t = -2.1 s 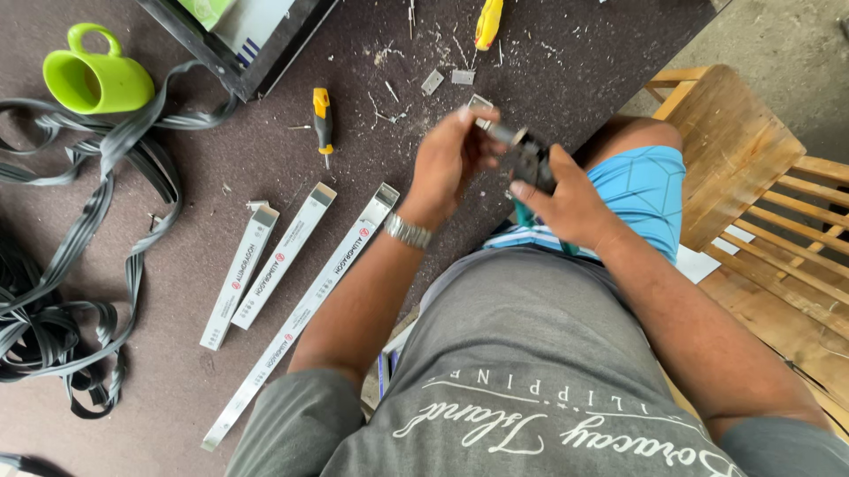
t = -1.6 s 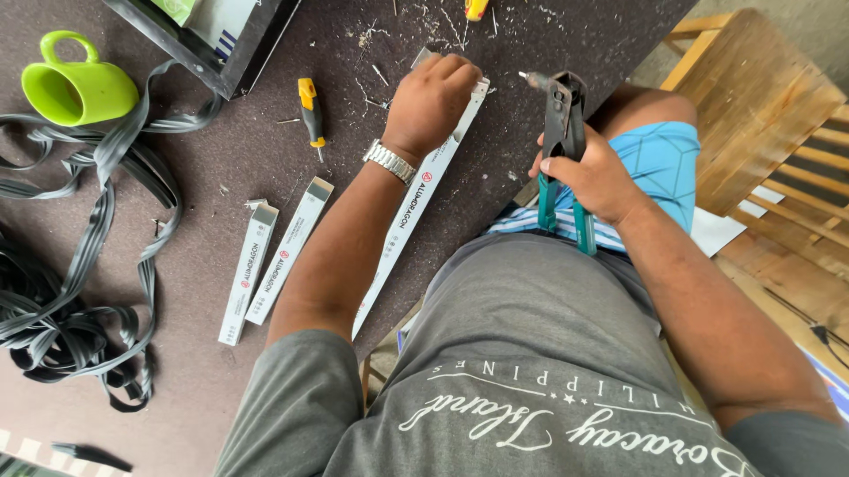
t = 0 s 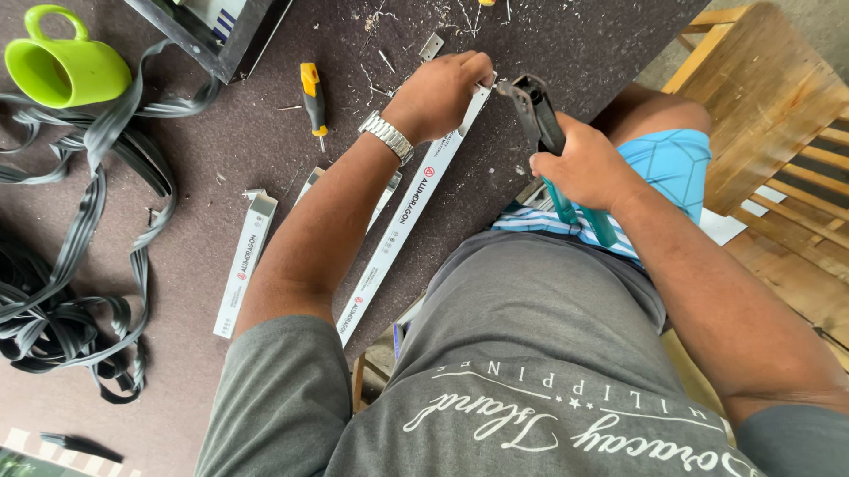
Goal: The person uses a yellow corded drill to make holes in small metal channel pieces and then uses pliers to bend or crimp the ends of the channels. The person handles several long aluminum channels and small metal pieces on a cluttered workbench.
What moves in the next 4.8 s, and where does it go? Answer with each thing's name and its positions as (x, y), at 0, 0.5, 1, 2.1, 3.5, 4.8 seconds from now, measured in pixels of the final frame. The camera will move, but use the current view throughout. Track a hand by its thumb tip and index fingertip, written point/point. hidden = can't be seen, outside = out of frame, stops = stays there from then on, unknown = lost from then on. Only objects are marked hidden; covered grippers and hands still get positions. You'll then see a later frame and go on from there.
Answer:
hand riveter pliers with teal grips: (554, 148) (531, 142) (539, 139) (526, 134) (543, 111) (545, 126)
long white aluminum channel: (410, 212) (403, 210) (404, 205) (409, 206) (426, 198) (430, 220)
left hand: (462, 89)/(479, 83) (460, 88)/(476, 80) (458, 87)/(473, 81) (473, 86)/(483, 77) (492, 56)/(504, 45) (491, 72)/(500, 65)
right hand: (536, 162)/(541, 148) (517, 148)/(532, 134) (518, 146)/(534, 146) (519, 147)/(534, 127) (531, 125)/(552, 100) (533, 140)/(554, 112)

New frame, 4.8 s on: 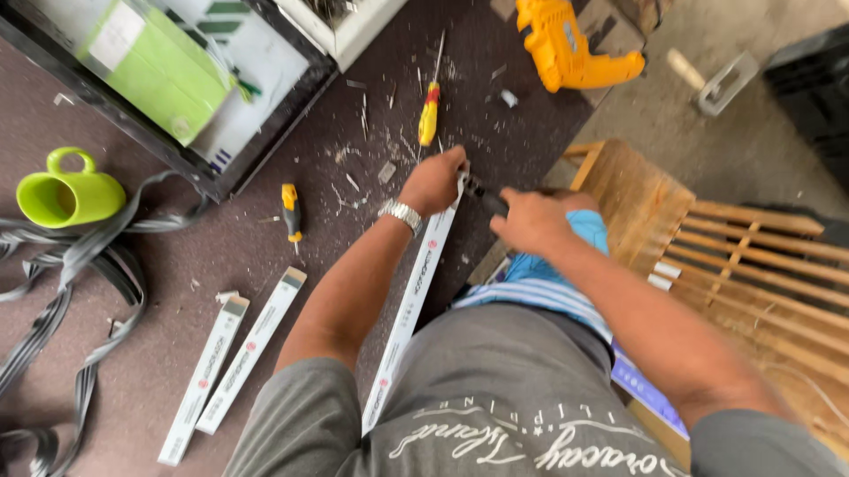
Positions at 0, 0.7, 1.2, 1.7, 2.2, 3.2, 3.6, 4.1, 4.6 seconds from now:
hand riveter pliers with teal grips: (503, 208) (516, 151) stops
yellow corded drill: (562, 48) hidden hidden (598, 117) (531, 222) (523, 223) (511, 219) (523, 197) (513, 217)
long white aluminum channel: (414, 294) (419, 292) (420, 278) (417, 286) (415, 295) (416, 291) (418, 290) (418, 285) (418, 282)
right hand: (495, 219)/(506, 199) (491, 147)/(521, 116) unknown

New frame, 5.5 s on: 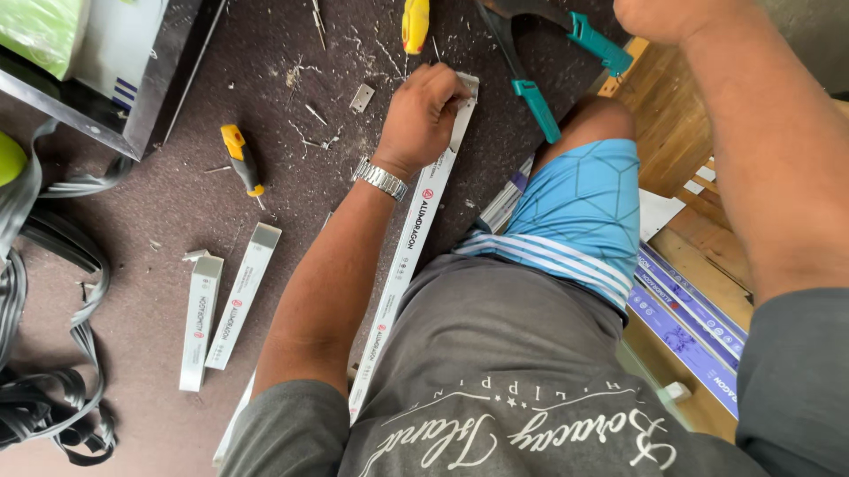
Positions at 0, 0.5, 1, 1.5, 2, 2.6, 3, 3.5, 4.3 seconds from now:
hand riveter pliers with teal grips: (544, 42) (528, 54) (517, 174) (506, 169) (497, 170) (487, 170) (490, 165) (494, 162) (497, 178)
long white aluminum channel: (413, 238) (414, 244) (406, 246) (404, 249) stops
left hand: (456, 103)/(458, 101) (458, 101)/(457, 96) (451, 101)/(449, 97) (450, 100)/(446, 97) (445, 102)/(444, 101) (439, 108)/(458, 85) (444, 106)/(454, 82) (438, 110)/(449, 90) (443, 103)/(446, 86)

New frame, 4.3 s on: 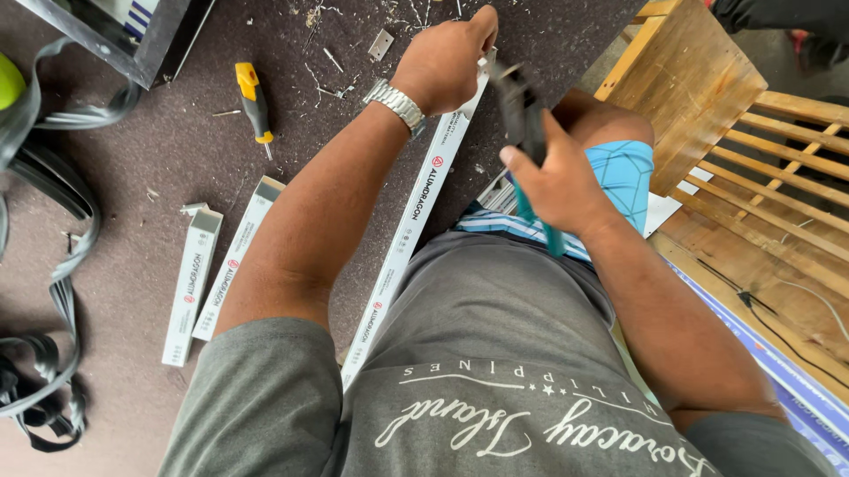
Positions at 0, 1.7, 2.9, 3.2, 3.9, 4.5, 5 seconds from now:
hand riveter pliers with teal grips: (528, 143) (544, 22) stops
yellow corded drill: hidden outside (564, 159) (549, 170) (564, 143) (608, 146) (725, 52)
long white aluminum channel: (413, 220) (412, 205) (412, 205) (413, 204) (415, 205) (420, 203) (423, 198)
left hand: (469, 65)/(475, 46) (477, 75)/(495, 52) (477, 71)/(488, 56) (477, 72)/(488, 57) (477, 73)/(487, 58) (477, 69)/(490, 54) (478, 69)/(493, 52)
right hand: (510, 153)/(518, 136) (716, 32)/outside (575, 224)/(588, 126) (557, 247)/(561, 140) (594, 205)/(587, 96) (624, 186)/(610, 151) (684, 134)/(787, 11)

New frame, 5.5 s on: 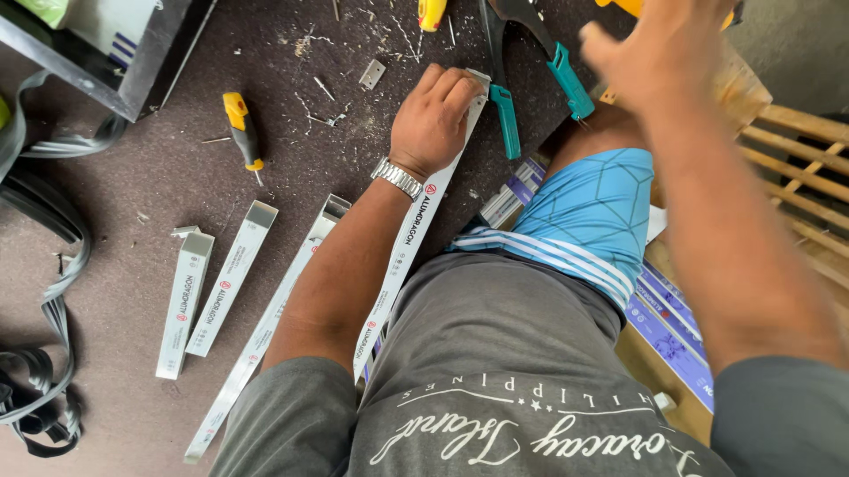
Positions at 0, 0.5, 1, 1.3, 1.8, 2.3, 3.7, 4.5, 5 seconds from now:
hand riveter pliers with teal grips: (529, 60) (511, 32) (563, 115) (546, 158) (524, 164) (528, 166) (529, 153) (514, 163) (508, 150)
yellow corded drill: (661, 42) outside stops
long white aluminum channel: (413, 229) (409, 236) (405, 237) (407, 237) (407, 235) (410, 234) (412, 229) (398, 258) (405, 249)

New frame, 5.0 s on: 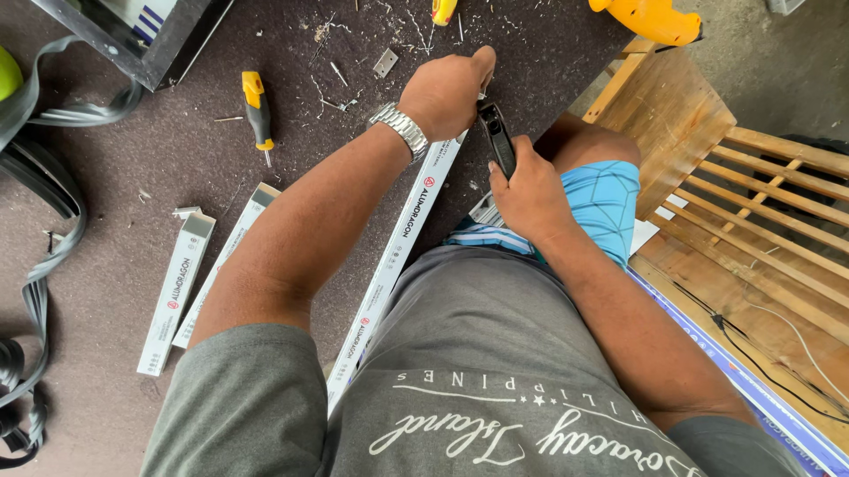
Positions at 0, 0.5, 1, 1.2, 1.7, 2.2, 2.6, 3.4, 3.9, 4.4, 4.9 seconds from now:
hand riveter pliers with teal grips: (504, 152) (506, 152) (515, 145) (516, 137) (516, 118) (499, 104) (492, 95) (503, 95) (498, 99) (495, 94) (496, 93)
long white aluminum channel: (402, 245) (404, 246) (406, 242) (407, 242) (406, 223) (405, 215) (404, 187) (402, 183) (402, 180) (402, 177) (400, 193)
left hand: (465, 103)/(474, 81) (460, 97)/(475, 79) (462, 95)/(473, 78) (457, 97)/(472, 78) (461, 81)/(472, 62) (444, 78)/(463, 55) (439, 65)/(456, 42) stops
right hand: (493, 166)/(509, 158) (493, 162)/(510, 162) (500, 155)/(523, 144) (504, 156)/(526, 147) (499, 134)/(517, 128) (490, 129)/(512, 110) (480, 121)/(496, 107) (491, 120)/(512, 103) (498, 130)/(507, 103) (486, 119)/(506, 109) (491, 118)/(506, 115)

